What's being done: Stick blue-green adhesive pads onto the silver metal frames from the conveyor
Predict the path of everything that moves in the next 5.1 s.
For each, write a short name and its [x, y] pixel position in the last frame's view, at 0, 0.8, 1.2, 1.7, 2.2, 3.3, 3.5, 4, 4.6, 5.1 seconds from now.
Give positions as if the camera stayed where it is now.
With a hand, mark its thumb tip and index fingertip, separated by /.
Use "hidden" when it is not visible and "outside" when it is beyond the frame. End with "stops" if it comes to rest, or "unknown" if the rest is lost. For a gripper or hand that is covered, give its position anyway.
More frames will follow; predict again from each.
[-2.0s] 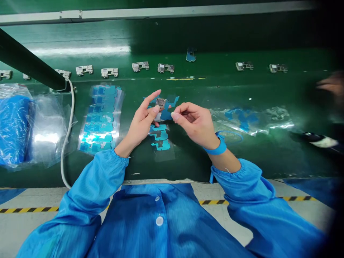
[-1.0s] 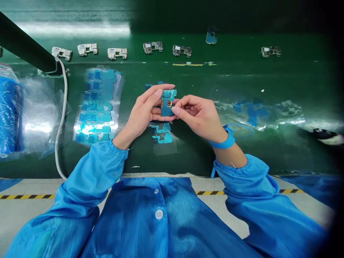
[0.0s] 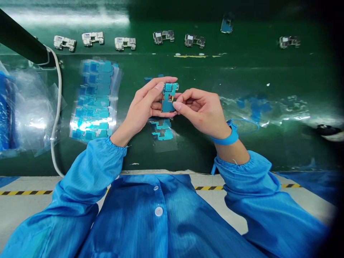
silver metal frame: [169, 97] [170, 97] [170, 98] [173, 97] [175, 96] [173, 91] [186, 10] outside outside outside
blue-green adhesive pad: [169, 97] [170, 97] [170, 98] [173, 97] [175, 96] [173, 91] [186, 10] outside outside outside
silver metal frame: [125, 44] [125, 44] [125, 44] [125, 44] [125, 44] [125, 44] [125, 44] [164, 29] [144, 66] [147, 74]
left hand: [164, 82]/[176, 81] [160, 77]/[176, 81] [161, 77]/[177, 81] [173, 93]/[177, 81] [177, 93]/[177, 82] [176, 92]/[171, 85] [162, 77]/[157, 68] [148, 79]/[150, 74] [145, 68]/[159, 50] [145, 69]/[160, 61]
right hand: [171, 106]/[178, 108] [170, 106]/[179, 108] [170, 106]/[179, 108] [170, 108]/[180, 109] [171, 107]/[179, 109] [169, 104]/[175, 111] [177, 42]/[182, 63] [155, 41]/[159, 30] [151, 71]/[159, 74] [157, 93]/[160, 79]

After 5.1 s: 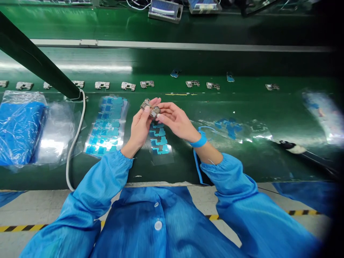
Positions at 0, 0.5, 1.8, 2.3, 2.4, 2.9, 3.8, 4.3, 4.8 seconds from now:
silver metal frame: [150, 108] [155, 118] [150, 115] [153, 116] [154, 116] [161, 118] [165, 123] stops
blue-green adhesive pad: hidden [160, 141] [168, 117] [169, 118] [170, 117] [167, 122] [165, 124] stops
left hand: [149, 105]/[158, 101] [157, 114]/[163, 113] [170, 122]/[162, 109] [171, 122]/[163, 111] [170, 120]/[163, 110] [164, 113]/[167, 111] [161, 113]/[169, 115] stops
right hand: [157, 119]/[158, 110] [162, 147]/[156, 140] [170, 123]/[173, 121] [171, 123]/[172, 124] [172, 123]/[174, 124] [167, 125]/[172, 128] [166, 129]/[170, 131] stops

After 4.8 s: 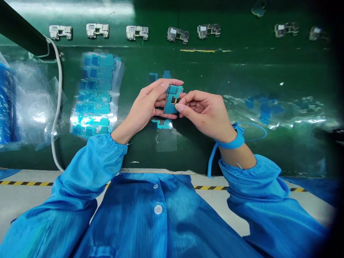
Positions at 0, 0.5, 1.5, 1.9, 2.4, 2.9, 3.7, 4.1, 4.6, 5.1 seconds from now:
silver metal frame: [173, 99] [172, 100] [171, 101] [172, 100] [173, 100] [176, 99] [189, 93] [217, 73] [206, 85] [219, 79]
blue-green adhesive pad: [173, 99] [172, 100] [171, 101] [171, 100] [173, 100] [177, 99] [192, 91] [216, 73] [206, 85] [219, 79]
left hand: [170, 80]/[181, 85] [170, 80]/[182, 85] [172, 80]/[183, 85] [166, 70]/[183, 84] [167, 74]/[182, 85] [170, 78]/[182, 84] [181, 91]/[180, 82] [180, 98]/[178, 72] [176, 83]/[173, 90] [175, 91]/[177, 83]
right hand: [173, 108]/[180, 110] [174, 108]/[180, 110] [172, 108]/[181, 110] [172, 108]/[180, 110] [172, 108]/[181, 110] [172, 109]/[182, 110] [173, 107]/[182, 107] [175, 104]/[183, 111] [174, 106]/[178, 116] [186, 97]/[184, 117]

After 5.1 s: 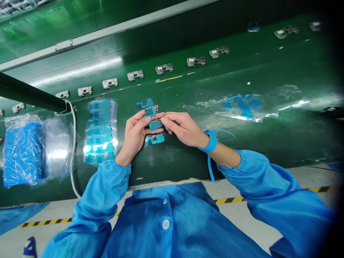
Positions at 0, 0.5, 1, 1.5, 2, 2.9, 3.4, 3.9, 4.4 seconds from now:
silver metal frame: [153, 118] [146, 109] [139, 61] stops
blue-green adhesive pad: [153, 118] [146, 109] [139, 61] stops
silver metal frame: [164, 69] [164, 69] [168, 66] [133, 100] [130, 109] [144, 115] [143, 116] [145, 118] [148, 119]
blue-green adhesive pad: hidden hidden hidden [149, 143] [149, 143] [150, 160] [153, 111] [155, 113] [156, 118]
left hand: [153, 117]/[155, 109] [148, 110]/[143, 97] [139, 110]/[143, 104] [138, 106]/[140, 105] [127, 103]/[135, 98] [145, 111]/[147, 105] [155, 116]/[152, 117] [158, 118]/[154, 120] [146, 109]/[155, 106]
right hand: [161, 119]/[168, 132] [151, 112]/[162, 118] [166, 74]/[172, 64] [135, 103]/[143, 97] [148, 121]/[150, 111] [163, 156]/[163, 160] [155, 119]/[161, 115] [164, 116]/[167, 120] [158, 124]/[166, 123]

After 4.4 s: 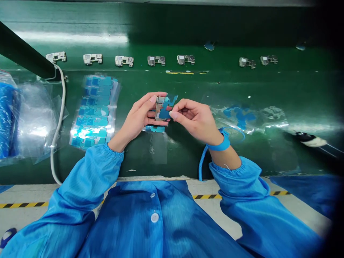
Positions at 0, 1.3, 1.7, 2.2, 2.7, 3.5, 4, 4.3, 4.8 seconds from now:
left hand: [158, 96]/[166, 96] [160, 96]/[169, 99] [162, 97]/[169, 98] [161, 97]/[169, 98] [160, 97]/[170, 98] [161, 97]/[171, 98] [162, 97]/[171, 98] [162, 97]/[171, 98] [165, 103]/[172, 98]
right hand: [168, 115]/[174, 117] [165, 119]/[171, 120] stops

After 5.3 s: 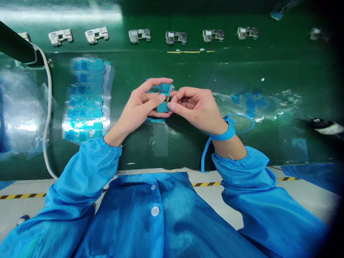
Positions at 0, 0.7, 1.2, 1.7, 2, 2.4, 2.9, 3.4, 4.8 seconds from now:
silver metal frame: [164, 97] [165, 98] [165, 98] [165, 97] [164, 94] [164, 90] [160, 98] [167, 6] outside
blue-green adhesive pad: [164, 97] [165, 98] [165, 98] [165, 97] [164, 94] [164, 90] [160, 98] [167, 6] outside
silver metal frame: [140, 35] [140, 35] [140, 35] [140, 35] [140, 35] [140, 35] [140, 35] [140, 35] [130, 76]
left hand: [171, 93]/[172, 83] [170, 92]/[172, 82] [170, 96]/[172, 83] [171, 93]/[169, 81] [169, 92]/[168, 77] [170, 100]/[166, 72] [170, 92]/[164, 90] [142, 69]/[136, 59] [132, 66]/[133, 60]
right hand: [164, 109]/[174, 109] [164, 109]/[174, 108] [165, 108]/[174, 108] [169, 104]/[174, 108] [176, 95]/[178, 102] [170, 102]/[172, 104] [161, 110]/[171, 113] [166, 23]/[173, 34] [155, 116]/[151, 98]

